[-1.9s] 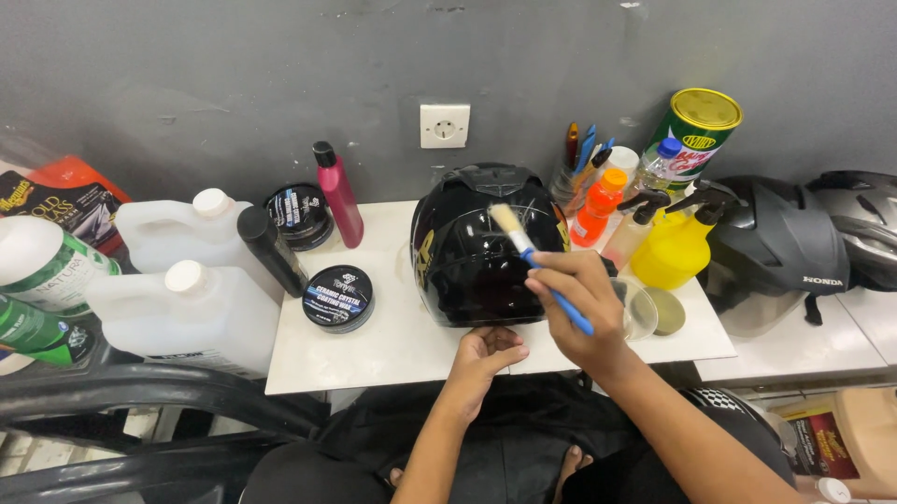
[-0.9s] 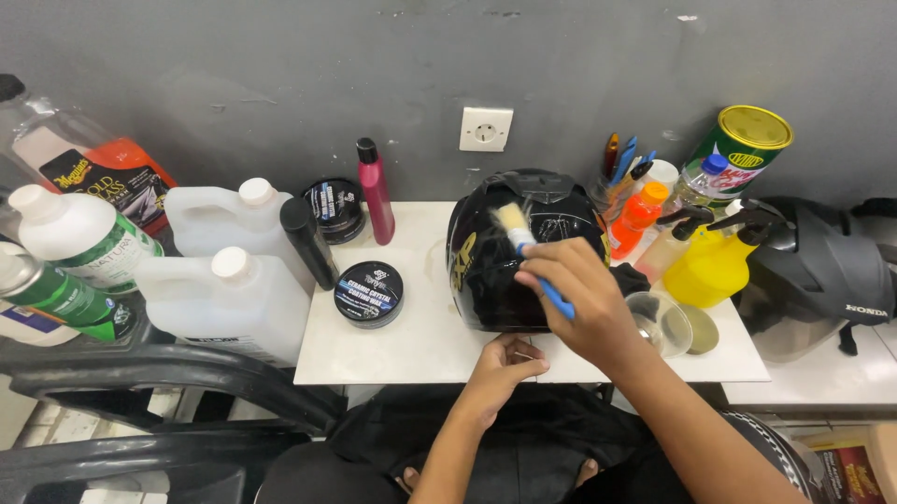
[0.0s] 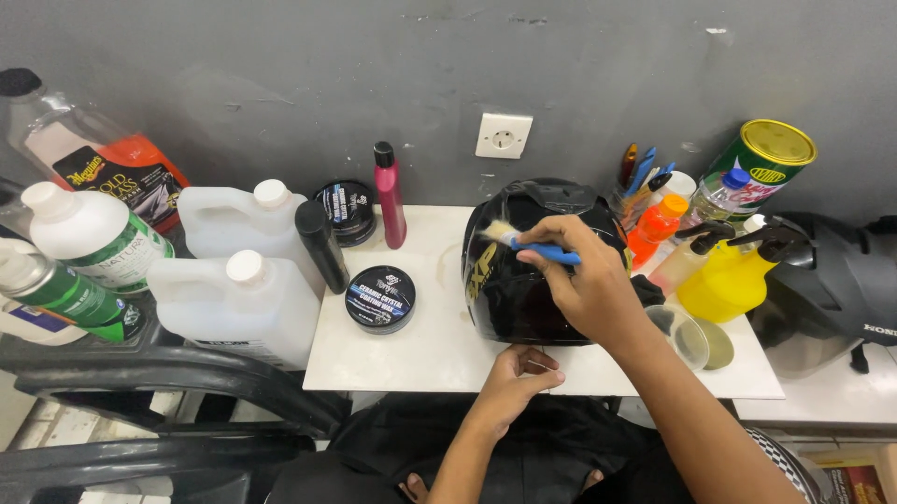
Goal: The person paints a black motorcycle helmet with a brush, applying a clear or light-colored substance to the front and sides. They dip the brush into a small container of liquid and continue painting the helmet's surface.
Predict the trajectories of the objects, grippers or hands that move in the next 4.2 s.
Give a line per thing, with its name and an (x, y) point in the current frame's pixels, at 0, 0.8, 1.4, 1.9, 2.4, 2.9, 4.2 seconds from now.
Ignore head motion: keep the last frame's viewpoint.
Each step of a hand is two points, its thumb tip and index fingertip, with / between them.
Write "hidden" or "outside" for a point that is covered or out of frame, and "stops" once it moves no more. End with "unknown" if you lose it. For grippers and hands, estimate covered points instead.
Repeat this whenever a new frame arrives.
blue-handled paintbrush: (533, 245) (561, 265) (585, 283) (589, 296) (642, 266) (651, 255) (649, 248)
right hand: (524, 255)/(531, 239) (556, 275)/(559, 260) (568, 309)/(579, 300) (577, 317)/(592, 310) (635, 266)/(643, 267) (641, 252)/(649, 257) (640, 245)/(644, 246)

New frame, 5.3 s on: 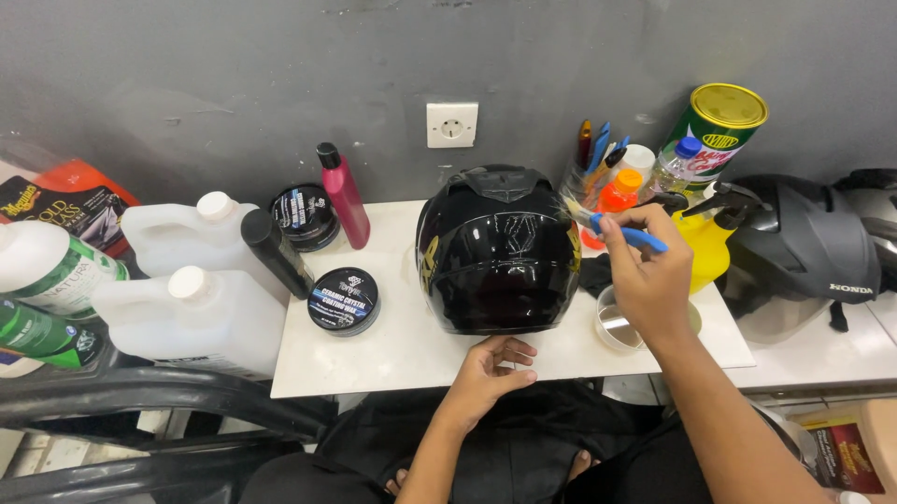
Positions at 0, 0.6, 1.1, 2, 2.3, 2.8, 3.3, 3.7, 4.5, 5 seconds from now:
blue-handled paintbrush: (612, 228) (606, 242) (598, 248) (591, 252) (591, 255) (593, 260) (547, 278) (523, 301) (520, 302) (510, 320)
left hand: (535, 375)/(532, 348) (535, 370)/(531, 350) (536, 365)/(532, 344) (531, 363)/(530, 335) (532, 361)/(528, 341) (532, 363)/(528, 346) (538, 370)/(530, 327) (539, 373)/(535, 335) (536, 368)/(528, 334) (537, 368)/(528, 339)
right hand: (603, 220)/(608, 224) (596, 237)/(602, 240) (589, 245)/(594, 252) (582, 252)/(590, 259) (581, 256)/(588, 260) (582, 261)/(589, 262) (537, 301)/(541, 290) (519, 325)/(524, 316) (511, 329)/(518, 318) (499, 344)/(509, 335)

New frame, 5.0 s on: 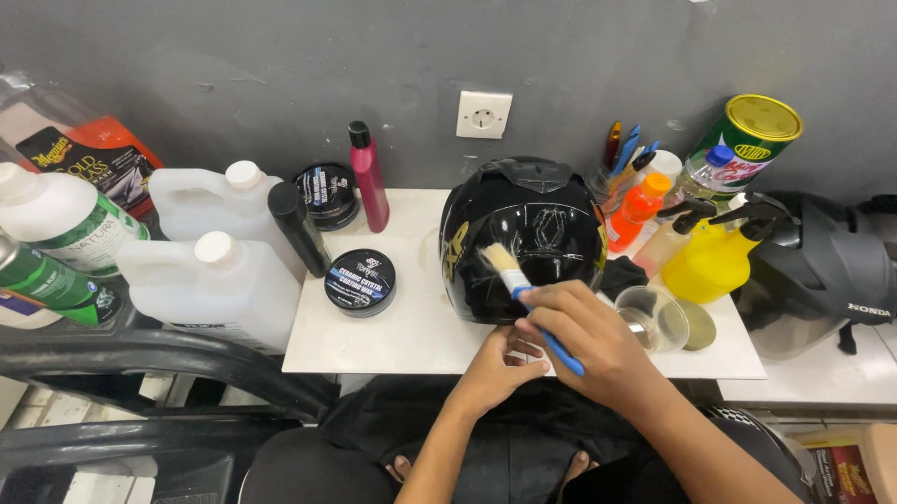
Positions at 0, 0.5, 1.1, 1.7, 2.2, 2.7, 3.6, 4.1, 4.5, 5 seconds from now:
blue-handled paintbrush: (533, 308) (532, 277) (522, 294) (606, 277) (650, 251) (641, 248) (645, 244) (641, 246) (633, 253) (578, 290)
left hand: (547, 362)/(540, 333) (548, 366)/(543, 325) (546, 364)/(541, 333) (547, 364)/(540, 326) (547, 364)/(542, 326) (549, 364)/(544, 325) (553, 370)/(554, 333) (551, 369)/(553, 337) (551, 373)/(545, 318) (554, 371)/(547, 317)
right hand: (520, 332)/(531, 323) (518, 296)/(528, 292) (507, 320)/(520, 311) (592, 282)/(607, 283) (647, 242)/(658, 249) (636, 242)/(646, 244) (636, 235)/(644, 241) (634, 239)/(641, 247) (622, 240)/(632, 257) (561, 288)/(571, 303)

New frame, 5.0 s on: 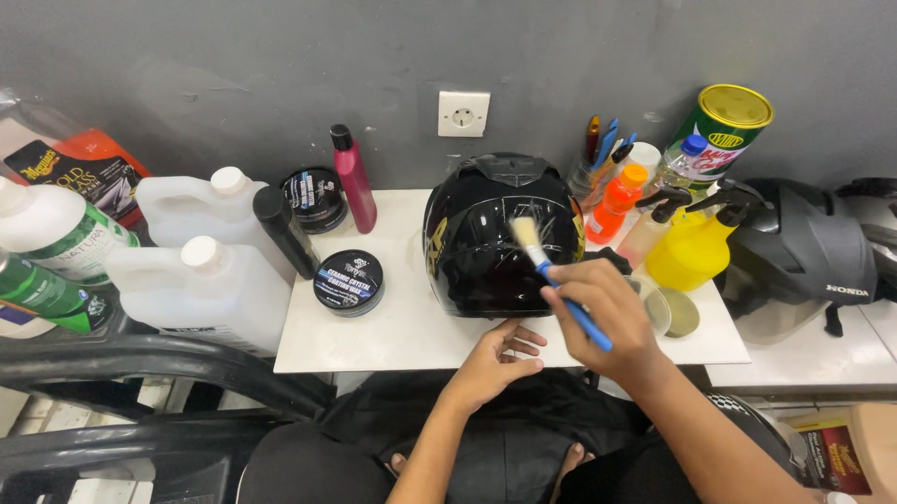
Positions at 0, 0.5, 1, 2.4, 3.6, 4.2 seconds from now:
blue-handled paintbrush: (558, 284) (543, 295) (533, 272) (495, 316) (512, 303) (518, 319)
left hand: (545, 367)/(537, 313) (543, 366)/(537, 314) (543, 367)/(537, 316) (541, 349)/(531, 320) (540, 353)/(527, 317) (536, 355)/(525, 321)
right hand: (542, 283)/(551, 298) (527, 298)/(536, 307) (520, 282)/(525, 288) (496, 340)/(492, 338) (506, 323)/(505, 325) (512, 332)/(517, 339)

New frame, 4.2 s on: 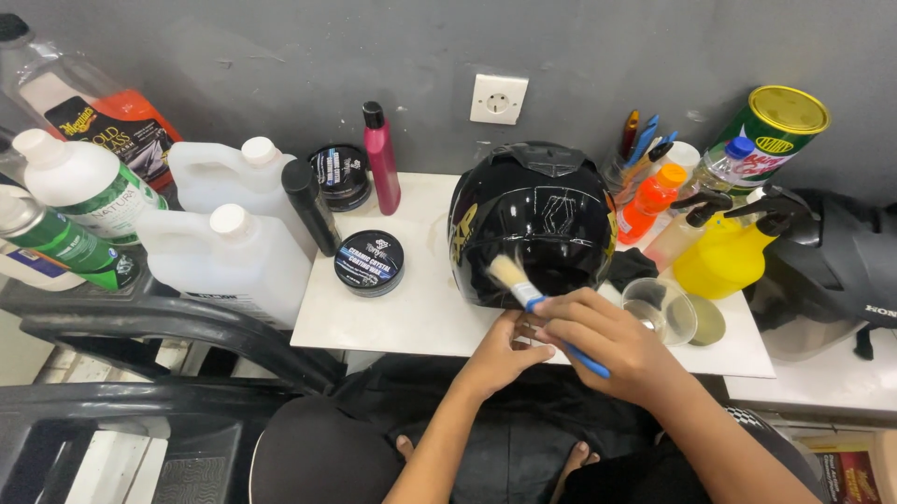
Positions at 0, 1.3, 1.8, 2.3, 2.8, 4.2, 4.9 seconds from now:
blue-handled paintbrush: (547, 315) (639, 267) (614, 277) (641, 259) (664, 257) (632, 312) (593, 320)
left hand: (555, 352)/(545, 317) (554, 352)/(549, 312) (555, 356)/(550, 319) (555, 355)/(554, 322) (554, 347)/(554, 324) (526, 335)/(525, 314) (526, 336)/(526, 314)
right hand: (540, 327)/(544, 336) (639, 258)/(646, 266) (608, 268)/(621, 282) (640, 247)/(652, 262) (668, 240)/(670, 254) (638, 303)/(634, 315) (594, 312)/(595, 330)

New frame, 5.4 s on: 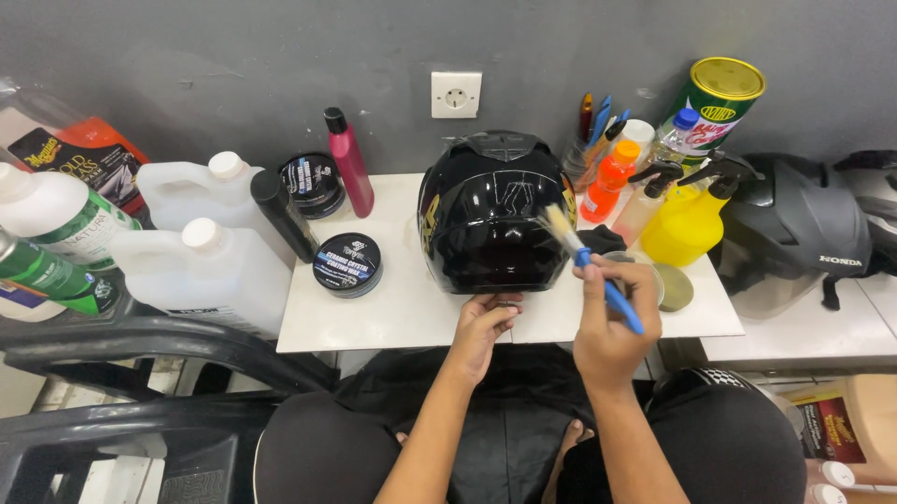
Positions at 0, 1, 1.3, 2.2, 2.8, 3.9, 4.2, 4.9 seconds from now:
blue-handled paintbrush: (593, 269) (608, 273) (562, 289) (606, 278) (578, 282) (591, 298) (594, 297) (573, 319)
left hand: (519, 310)/(517, 290) (518, 311)/(518, 293) (520, 311)/(520, 292) (519, 311)/(519, 292) (518, 310)/(518, 291) (521, 308)/(522, 291) (524, 307)/(522, 281) (508, 325)/(512, 290)
right hand: (595, 261)/(596, 276) (611, 266)/(610, 278) (565, 284)/(569, 298) (608, 272)/(605, 287) (582, 276)/(583, 293) (593, 289)/(589, 302) (596, 290)/(591, 305) (571, 325)/(574, 329)

